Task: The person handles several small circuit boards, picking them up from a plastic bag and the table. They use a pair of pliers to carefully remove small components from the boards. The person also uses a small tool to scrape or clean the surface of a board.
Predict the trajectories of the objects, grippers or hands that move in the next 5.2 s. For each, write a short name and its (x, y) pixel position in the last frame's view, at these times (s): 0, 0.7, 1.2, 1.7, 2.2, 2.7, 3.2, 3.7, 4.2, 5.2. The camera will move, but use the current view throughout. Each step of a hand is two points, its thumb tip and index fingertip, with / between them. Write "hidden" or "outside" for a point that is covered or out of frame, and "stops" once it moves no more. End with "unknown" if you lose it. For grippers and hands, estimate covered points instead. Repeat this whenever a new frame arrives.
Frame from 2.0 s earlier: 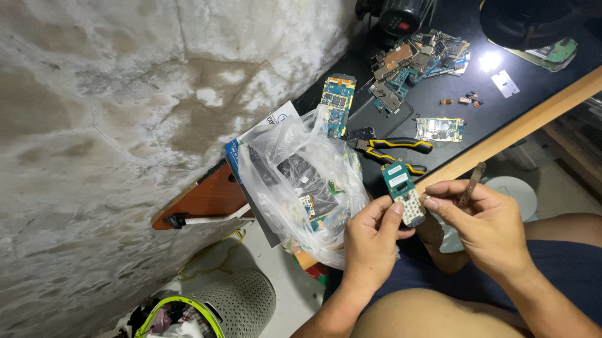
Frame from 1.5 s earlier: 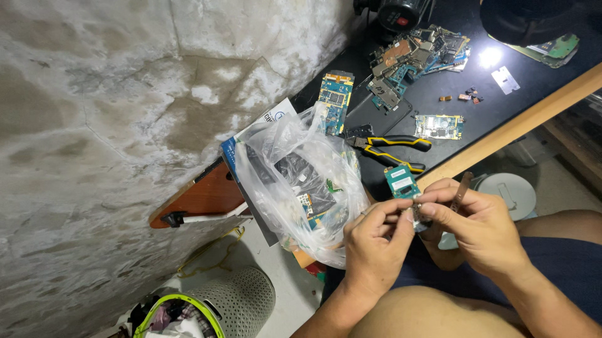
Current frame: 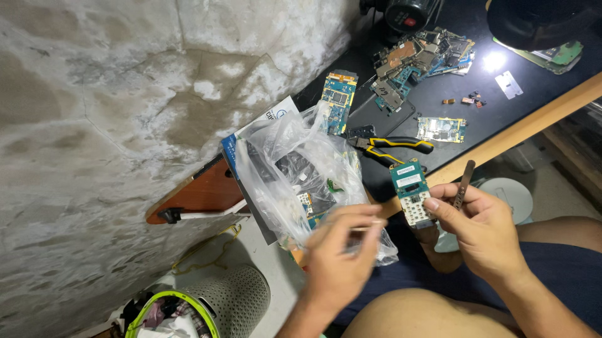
green phone board with white keypad: (413, 193) (410, 187) (407, 188) (412, 183) (408, 186) (399, 181) (403, 190) (407, 188) (408, 187) (417, 190)
metal tweezers: (464, 185) (464, 173) (458, 176) (462, 174) (459, 178) (458, 183) (457, 189) (461, 184) (461, 182) (441, 184)
left hand: (378, 224)/(373, 220) (242, 220)/(244, 217) (294, 221)/(297, 218) (253, 221)/(257, 225) (280, 211)/(282, 207) (397, 199)/(395, 179) (391, 199)/(393, 182) (394, 195)/(398, 179) (396, 194)/(401, 180) (393, 188)/(389, 174)
right hand: (433, 204)/(427, 195) (436, 200)/(433, 190) (430, 195)/(427, 188) (431, 191)/(427, 183) (429, 195)/(425, 187) (420, 216)/(410, 202) (428, 203)/(423, 185) (433, 198)/(425, 184) (435, 197)/(427, 183) (436, 202)/(411, 206)

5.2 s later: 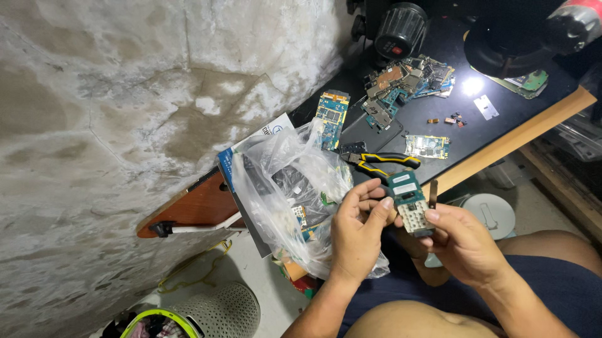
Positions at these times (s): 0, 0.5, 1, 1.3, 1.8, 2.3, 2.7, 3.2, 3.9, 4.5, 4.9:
green phone board with white keypad: (410, 203) (397, 202) (399, 203) (398, 200) (521, 95) (524, 78) (519, 84) (515, 82) stops
metal tweezers: (433, 197) (439, 199) (444, 200) (445, 209) (575, 91) (565, 72) (569, 73) (459, 163) (468, 102) (472, 67) (466, 86)
left hand: (388, 200)/(383, 187) (385, 195)/(389, 194) (386, 195)/(388, 209) (387, 196)/(388, 205) (393, 217)/(387, 195) (386, 219)/(381, 204) (388, 221)/(384, 208) (316, 211)/(312, 201) (295, 226)/(291, 218) (335, 209)/(321, 189) (332, 206)/(322, 193)
right hand: (428, 214)/(405, 218) (421, 212)/(408, 209) (424, 215)/(412, 210) (422, 223)/(417, 206) (543, 107)/(550, 94) (536, 74)/(547, 74) (538, 81)/(555, 82) (454, 164)/(449, 153) (465, 105)/(469, 99) (484, 79)/(485, 68) (444, 156)/(446, 142)

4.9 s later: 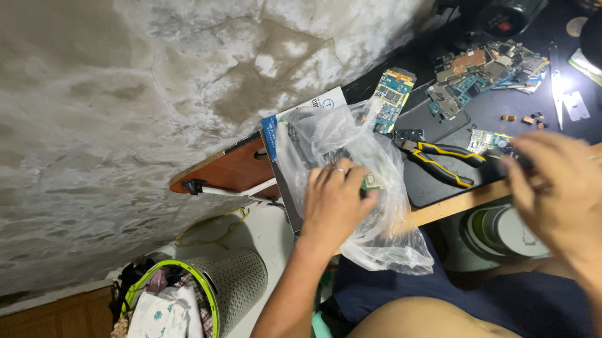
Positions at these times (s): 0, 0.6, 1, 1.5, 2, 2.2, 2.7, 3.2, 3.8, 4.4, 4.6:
green notched circuit board: (370, 183) (356, 202) (383, 205) (440, 178) (442, 181) (446, 184) (451, 190) (453, 194) (454, 196) stops
left hand: (371, 192)/(364, 177) (332, 208)/(331, 205) (361, 214)/(360, 206) (422, 194)/(423, 159) (429, 193)/(425, 155) (434, 192)/(428, 156) (440, 196)/(442, 163) (441, 198)/(444, 168) (443, 200)/(445, 172) (443, 200)/(448, 171) (441, 202)/(444, 167)
right hand: (509, 159)/(518, 144) (430, 217)/(431, 197) (412, 225)/(413, 197) (463, 208)/(462, 195) (458, 206)/(446, 206) (452, 210)/(441, 214) (447, 213)/(435, 215) (446, 216)/(432, 216) (446, 217)/(431, 214) (446, 217)/(435, 211) (470, 207)/(460, 199)

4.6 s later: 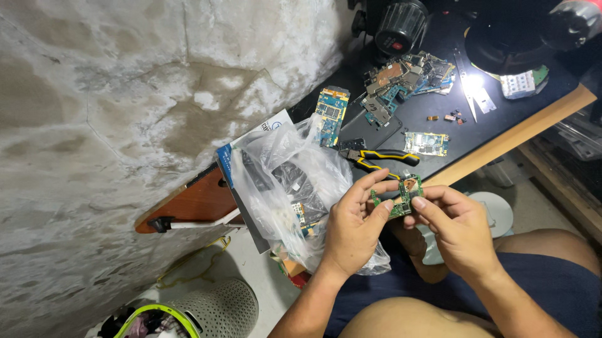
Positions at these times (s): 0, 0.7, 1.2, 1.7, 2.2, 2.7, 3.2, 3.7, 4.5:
green notched circuit board: (401, 198) (402, 201) (403, 201) (401, 93) (394, 85) (389, 88) stops
clear plastic bag: (293, 191) (293, 191) (293, 191) (293, 191) (293, 191) (290, 210) (284, 206) (287, 197) (287, 197)
small white keypad board: (298, 212) (298, 212) (298, 212) (298, 212) (298, 212) (298, 212) (295, 217) (339, 204) (375, 198)
left hand: (388, 204)/(386, 171) (391, 208)/(393, 184) (389, 208)/(385, 179) (325, 208)/(312, 180) (284, 228)/(280, 212) (280, 239)/(268, 240) (253, 241)/(253, 226) (320, 226)/(304, 198) (312, 204)/(331, 197)
right hand: (421, 203)/(412, 196) (425, 197)/(421, 184) (425, 205)/(420, 188) (418, 98)/(422, 91) (402, 96)/(417, 85) (358, 179)/(349, 167) (293, 228)/(291, 206) (347, 200)/(340, 191) (386, 186)/(377, 177)

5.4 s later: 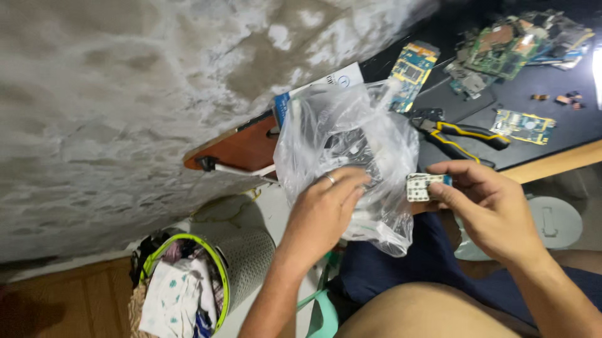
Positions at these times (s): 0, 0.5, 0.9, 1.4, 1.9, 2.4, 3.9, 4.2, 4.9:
small blue circuit board: (444, 180) (423, 195) hidden hidden hidden hidden hidden hidden hidden
large teal board with white label: hidden hidden (350, 199) (349, 202) (354, 210) (354, 154) (418, 158) (428, 172) (418, 153)
black phone part with white keypad: hidden hidden hidden (351, 210) (357, 217) (353, 170) (363, 146) stops
left hand: (361, 190)/(367, 174) (369, 244)/(371, 222) (360, 234)/(368, 217) (359, 234)/(364, 224) (358, 233)/(360, 228) (380, 249)/(377, 239) (388, 169)/(424, 152) (394, 172)/(435, 164) (416, 162)/(418, 148)
right hand: (437, 189)/(429, 171) (392, 217)/(397, 186) (377, 215)/(371, 198) (363, 218)/(362, 191) (372, 216)/(368, 201) (371, 167)/(377, 165) (464, 165)/(456, 147) (466, 166)/(459, 156) (432, 186)/(423, 176)

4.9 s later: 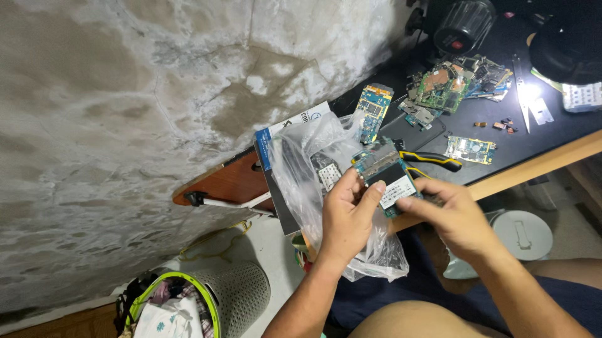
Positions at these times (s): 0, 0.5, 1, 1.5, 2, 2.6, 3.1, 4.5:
large teal board with white label: (387, 177) (397, 171) (404, 174) (406, 174) (407, 175) (423, 187) (413, 194) (473, 311)
left hand: (384, 185)/(385, 173) (385, 190)/(379, 164) (390, 193)/(385, 165) (393, 191)/(389, 165) (393, 192)/(389, 166) (403, 163)/(401, 153) (393, 167)/(390, 158) (464, 309)/(466, 302)
right hand: (405, 205)/(397, 196) (420, 190)/(413, 184) (424, 191)/(419, 182) (426, 189)/(421, 183) (427, 190)/(423, 182) (430, 200)/(429, 198) (421, 204)/(423, 206) (371, 206)/(360, 193)

